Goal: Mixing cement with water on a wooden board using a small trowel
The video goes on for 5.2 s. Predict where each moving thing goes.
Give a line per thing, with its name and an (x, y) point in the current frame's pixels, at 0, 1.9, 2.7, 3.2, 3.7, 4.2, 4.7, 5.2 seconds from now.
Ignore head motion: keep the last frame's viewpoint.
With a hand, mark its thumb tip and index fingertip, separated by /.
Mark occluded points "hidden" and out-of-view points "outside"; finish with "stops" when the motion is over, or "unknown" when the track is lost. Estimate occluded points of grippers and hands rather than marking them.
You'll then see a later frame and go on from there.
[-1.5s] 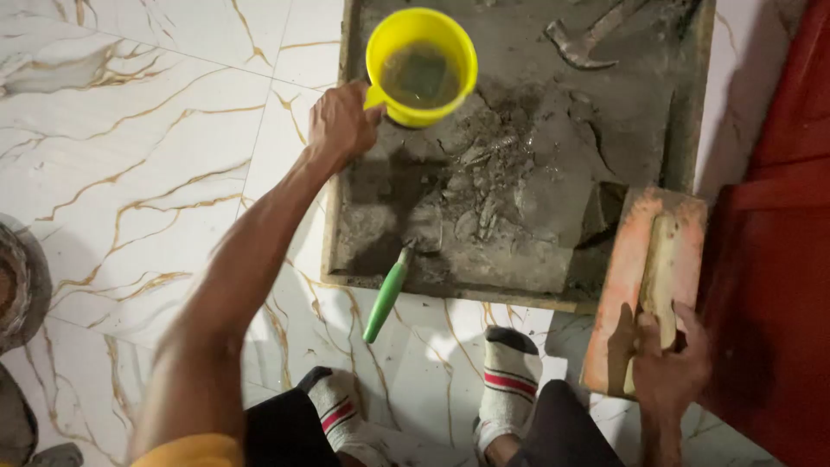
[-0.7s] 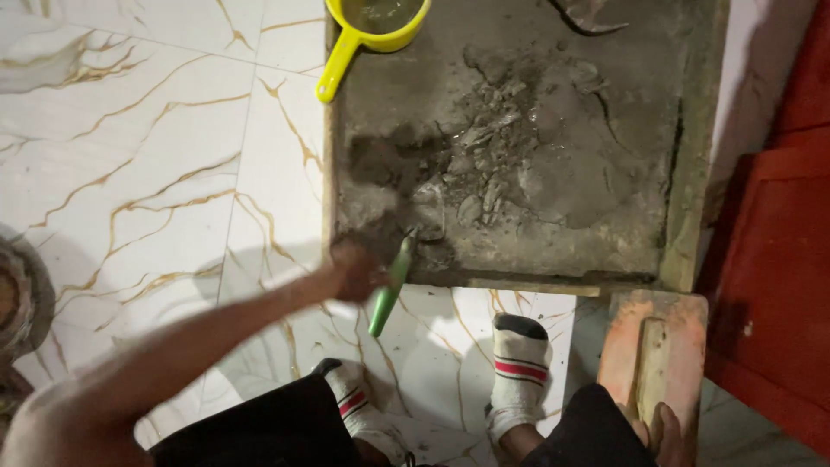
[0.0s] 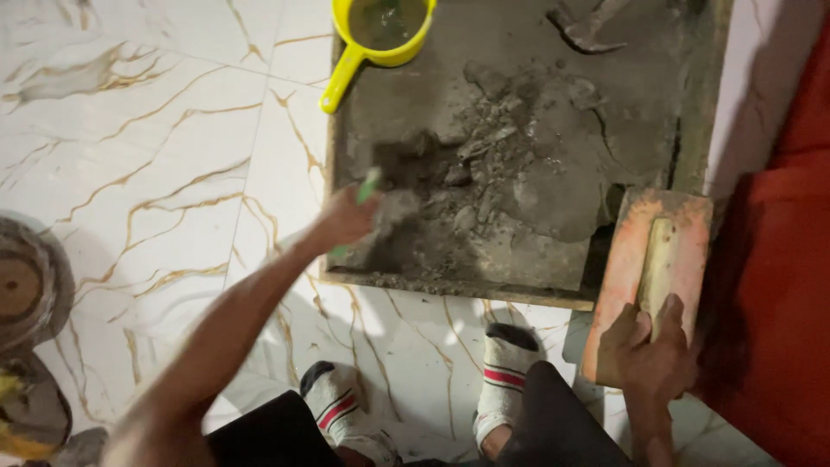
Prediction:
small green-handled trowel: (371, 185) (491, 98) (455, 159) (480, 191) (586, 92) (548, 173) (508, 175) (541, 160)
orange wooden plastering float: (651, 285) (645, 299) (638, 292) (644, 300) (651, 300) (662, 329) (652, 332) (659, 335)
left hand: (376, 208)/(383, 196) (469, 103)/(465, 99) (409, 172)/(399, 175) (457, 205)/(465, 183) (549, 105)/(555, 92) (505, 180)/(516, 170) (489, 179)/(488, 168) (518, 161)/(515, 156)
right hand: (642, 312)/(673, 298) (635, 327)/(667, 308) (629, 325)/(658, 309) (634, 331)/(664, 315) (639, 339)/(673, 321) (645, 366)/(678, 357) (641, 357)/(671, 344) (636, 361)/(675, 352)

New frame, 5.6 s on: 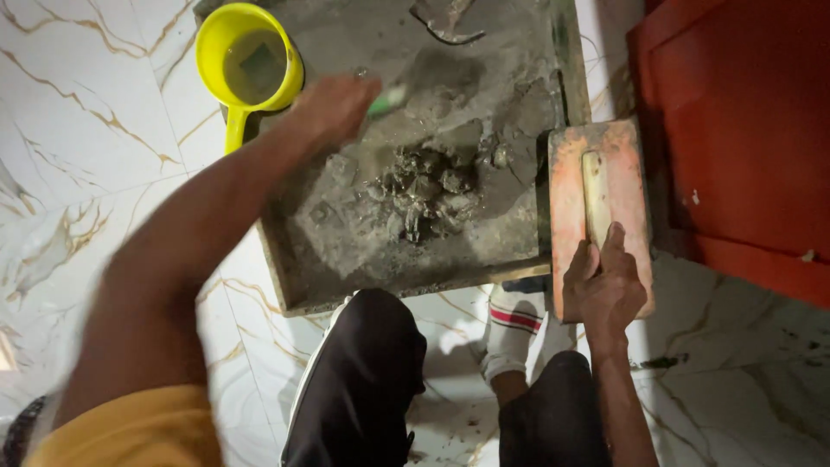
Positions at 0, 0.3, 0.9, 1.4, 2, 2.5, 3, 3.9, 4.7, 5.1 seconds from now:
small green-handled trowel: (393, 99) (411, 112) (462, 65) (462, 102) (371, 173) (339, 248) (375, 211) (379, 210) (383, 219) (349, 285)
left hand: (365, 118)/(368, 106) (370, 122)/(384, 112) (432, 73)/(433, 68) (424, 109)/(424, 105) (345, 187)/(335, 176) (343, 278)/(337, 268) (377, 230)/(365, 234) (367, 235)/(357, 218) (365, 243)/(358, 226) (342, 300)/(347, 295)

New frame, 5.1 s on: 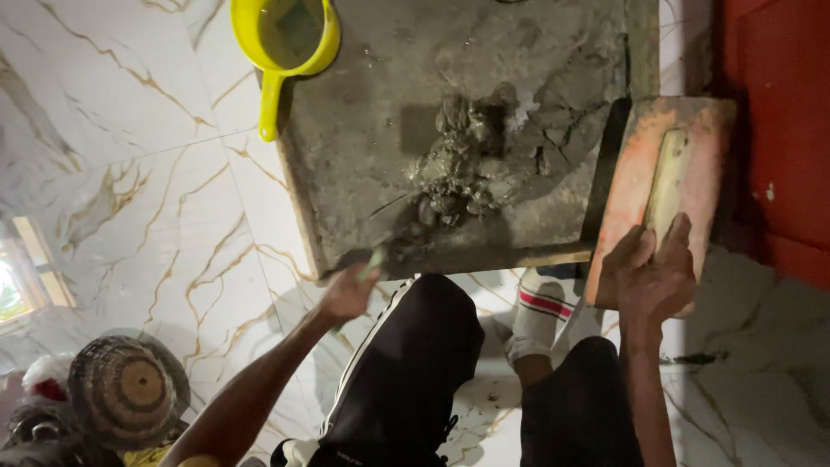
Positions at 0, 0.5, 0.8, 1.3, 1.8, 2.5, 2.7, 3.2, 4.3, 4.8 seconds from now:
small green-handled trowel: (379, 258) (418, 192) (416, 172) (438, 135) (451, 139) (460, 198) (422, 163) (445, 213) (380, 117) (418, 180)
orange wooden plastering float: (661, 202) (667, 202) (668, 202) (668, 208) (668, 199) (672, 193) (669, 198) (671, 188) (671, 197) (676, 202)
left hand: (370, 272)/(376, 268) (408, 211)/(406, 235) (415, 184)/(394, 165) (436, 139)/(409, 156) (452, 152)/(441, 156) (442, 201)/(432, 197) (427, 179)/(400, 164) (432, 224)/(429, 243) (378, 145)/(377, 129) (388, 182)/(402, 160)

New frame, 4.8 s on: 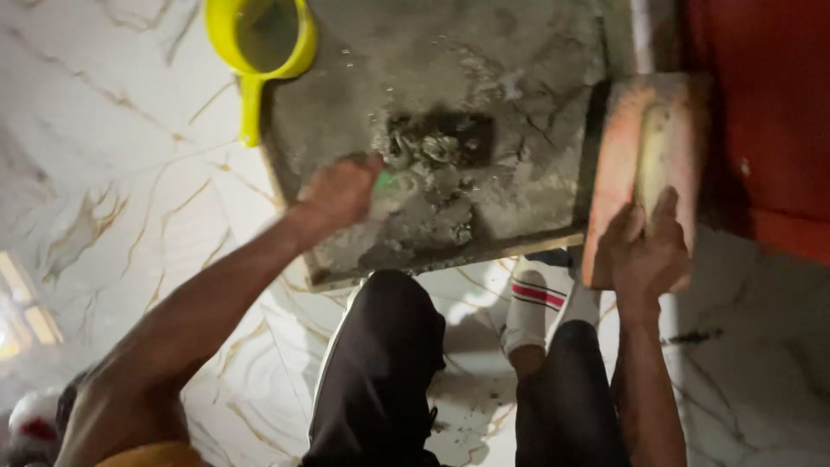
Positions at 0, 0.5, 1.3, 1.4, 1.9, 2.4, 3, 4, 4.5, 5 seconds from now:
small green-handled trowel: (392, 183) (488, 63) (403, 124) (388, 116) (432, 44) (376, 139) (418, 134) (405, 124) (405, 137) (399, 145)
left hand: (361, 187)/(374, 165) (449, 63)/(456, 58) (382, 124)/(387, 111) (372, 117)/(377, 101) (404, 65)/(408, 43) (358, 151)/(369, 134) (424, 135)/(388, 163) (409, 137)/(375, 140) (408, 144)/(402, 139) (389, 157)/(371, 155)

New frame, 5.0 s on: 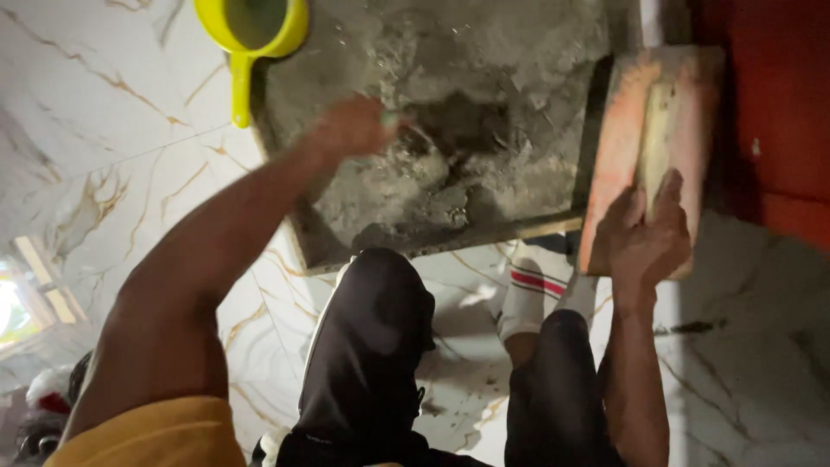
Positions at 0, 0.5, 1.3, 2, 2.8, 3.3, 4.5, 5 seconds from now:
small green-handled trowel: (398, 122) (379, 132) (379, 161) (362, 146) (330, 141) (407, 157) (471, 202) (529, 176)
left hand: (387, 134)/(369, 132) (387, 141)/(348, 137) (382, 172)/(347, 173) (369, 160)/(334, 150) (331, 159)/(316, 128) (409, 172)/(384, 163) (475, 223)/(460, 227) (519, 174)/(527, 193)
right hand: (639, 194)/(675, 177) (645, 195)/(680, 181) (627, 200)/(661, 183) (631, 200)/(664, 186) (631, 198)/(668, 184) (632, 201)/(668, 186) (636, 207)/(679, 188) (644, 201)/(692, 184)

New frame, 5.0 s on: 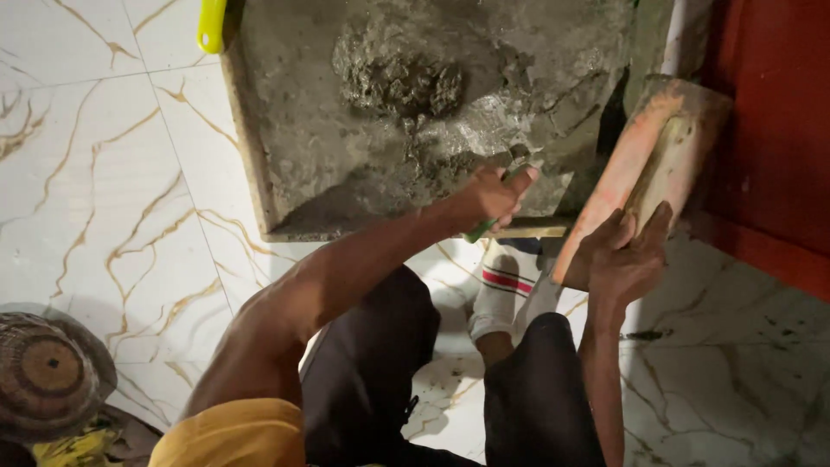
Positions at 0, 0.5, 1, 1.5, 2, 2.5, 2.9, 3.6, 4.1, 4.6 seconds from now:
small green-handled trowel: (516, 175) (463, 121) (374, 119) (423, 109) (402, 76) (411, 48) (389, 107) (410, 80) (346, 112) (425, 75)
left hand: (508, 172)/(511, 192) (461, 102)/(458, 133) (355, 110)/(375, 154) (428, 126)/(444, 77) (412, 93)/(420, 72) (396, 69)/(400, 63) (385, 110)/(386, 110) (392, 82)/(404, 50) (333, 127)/(350, 99) (391, 101)/(388, 89)
right hand: (632, 217)/(675, 208) (630, 216)/(660, 208) (625, 220)/(663, 209) (624, 223)/(660, 211) (626, 220)/(660, 209) (618, 216)/(655, 201) (621, 218)/(656, 207) (622, 212)/(658, 197) (614, 222)/(655, 202) (621, 216)/(655, 204)

